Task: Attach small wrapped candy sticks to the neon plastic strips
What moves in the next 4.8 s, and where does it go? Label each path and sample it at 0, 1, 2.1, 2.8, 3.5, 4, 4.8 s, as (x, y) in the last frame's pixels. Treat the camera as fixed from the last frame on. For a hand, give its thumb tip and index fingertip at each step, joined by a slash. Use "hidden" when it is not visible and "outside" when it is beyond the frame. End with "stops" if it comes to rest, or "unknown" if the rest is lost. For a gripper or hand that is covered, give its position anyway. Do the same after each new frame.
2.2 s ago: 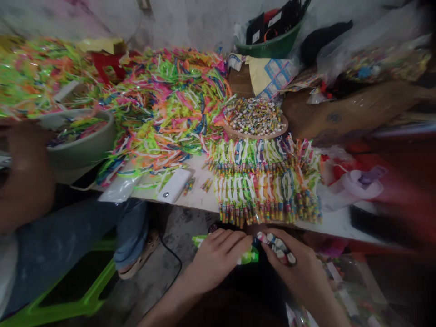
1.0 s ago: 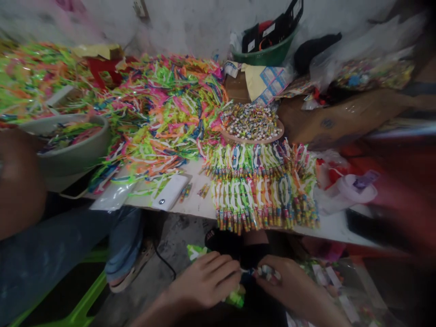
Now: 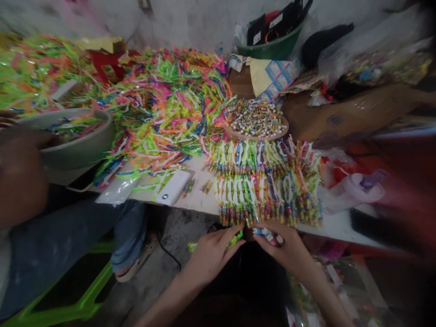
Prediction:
handful of wrapped candy sticks: (271, 237) (258, 253) (264, 210) (256, 236) (253, 240) (249, 247) (249, 261)
bunch of neon green strips: (221, 243) (206, 245) (213, 253) (211, 238) stops
left hand: (241, 242)/(243, 231) (234, 248)/(244, 238) (220, 250)/(217, 251) (232, 242)/(238, 235) (231, 242)/(231, 242) (233, 244)/(238, 233) (235, 256)/(237, 252)
right hand: (258, 235)/(254, 227) (252, 250)/(248, 250) (260, 211)/(267, 205) (245, 242)/(243, 235) (252, 237)/(246, 231) (250, 243)/(240, 233) (248, 261)/(244, 261)

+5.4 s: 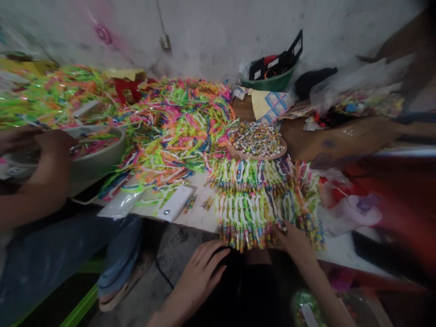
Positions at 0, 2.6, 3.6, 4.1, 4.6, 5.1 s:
handful of wrapped candy sticks: (281, 227) (201, 200) (190, 211) stops
left hand: (221, 263)/(230, 251) (196, 208)/(196, 196) (202, 165)/(214, 162) (203, 165)/(210, 165) (205, 166)/(207, 163) (215, 168)/(212, 161)
right hand: (275, 225)/(279, 223) (200, 203)/(197, 197) (193, 212)/(189, 208) stops

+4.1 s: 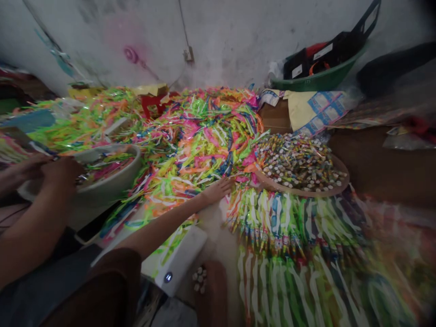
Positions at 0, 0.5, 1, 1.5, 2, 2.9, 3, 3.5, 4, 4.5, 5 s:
handful of wrapped candy sticks: (200, 280) (200, 277) (202, 276) (200, 276) (201, 276) (200, 275) (200, 275) (199, 276) (199, 276) (201, 273) (193, 295)
bunch of multicolored neon strips: hidden hidden hidden hidden hidden hidden hidden hidden (222, 165) (216, 156) (204, 150)
left hand: (224, 193)/(232, 192) (226, 196)/(229, 191) (238, 198)/(235, 187) (230, 200)/(232, 181) (221, 186)/(228, 172) (225, 182)/(224, 166) (224, 182)/(223, 166) (226, 180)/(221, 169) (226, 179)/(223, 171) (219, 166)/(212, 153) (212, 158)/(200, 140)
right hand: (206, 282)/(199, 271) (207, 278)/(200, 273) (206, 281)/(199, 271) (206, 281)/(199, 270) (207, 279)/(199, 271) (197, 272)/(203, 260) (197, 272)/(205, 257) (198, 271)/(203, 258) (202, 268)/(198, 263) (202, 281)/(199, 265) (191, 303)/(186, 292)

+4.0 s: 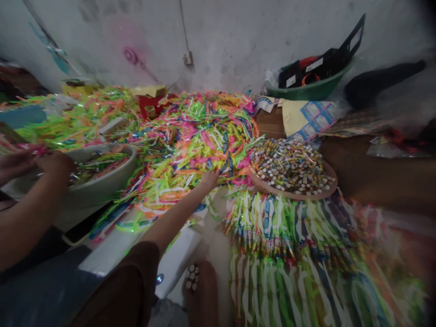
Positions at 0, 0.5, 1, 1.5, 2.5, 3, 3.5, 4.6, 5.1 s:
handful of wrapped candy sticks: (191, 277) (193, 275) (184, 296) outside hidden hidden outside outside outside
bunch of multicolored neon strips: (218, 167) (212, 159) (199, 154) hidden hidden hidden outside hidden hidden
left hand: (221, 181)/(219, 173) (215, 168)/(208, 155) (208, 160)/(197, 142) unknown
right hand: (194, 270)/(191, 265) (194, 282)/(191, 266) (183, 304)/(177, 292) outside unknown

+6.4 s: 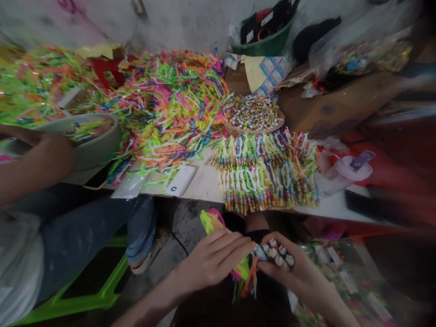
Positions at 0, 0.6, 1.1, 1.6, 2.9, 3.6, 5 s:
handful of wrapped candy sticks: (276, 254) (261, 251) (268, 242) (267, 248) (263, 219) (269, 249) (245, 199)
bunch of yellow and pink strips: (223, 243) (217, 240) (218, 236) (221, 238) hidden (211, 242) (217, 253)
left hand: (239, 257)/(254, 246) (231, 255)/(247, 247) (238, 239)/(246, 231) (241, 243)/(248, 236) unknown
right hand: (260, 264)/(263, 254) (247, 265)/(253, 257) (253, 244)/(253, 232) (255, 249)/(256, 247) (251, 222)/(253, 218) (253, 249)/(250, 242) (240, 198)/(244, 195)

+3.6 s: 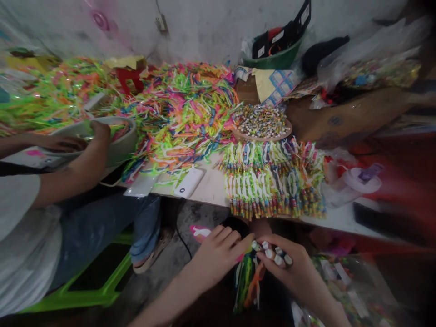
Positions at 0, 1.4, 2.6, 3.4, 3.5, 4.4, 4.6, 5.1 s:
handful of wrapped candy sticks: (275, 254) (251, 204) (256, 246) (258, 258) (257, 259) (261, 239) (264, 242) (275, 251)
bunch of yellow and pink strips: (218, 243) (223, 254) (217, 235) (217, 240) (217, 242) (216, 229) (216, 230) (242, 224)
left hand: (242, 249)/(252, 236) (234, 259)/(230, 254) (233, 244)/(243, 234) (237, 251)/(252, 248) (236, 254)/(249, 253) (235, 239)/(239, 234) (235, 242)/(241, 236) (246, 243)/(257, 231)
right hand: (260, 253)/(256, 246) (246, 203)/(250, 200) (244, 261)/(251, 252) (251, 275)/(248, 267) (249, 277)/(248, 269) (247, 243)/(246, 239) (250, 245)/(248, 244) (261, 253)/(264, 256)

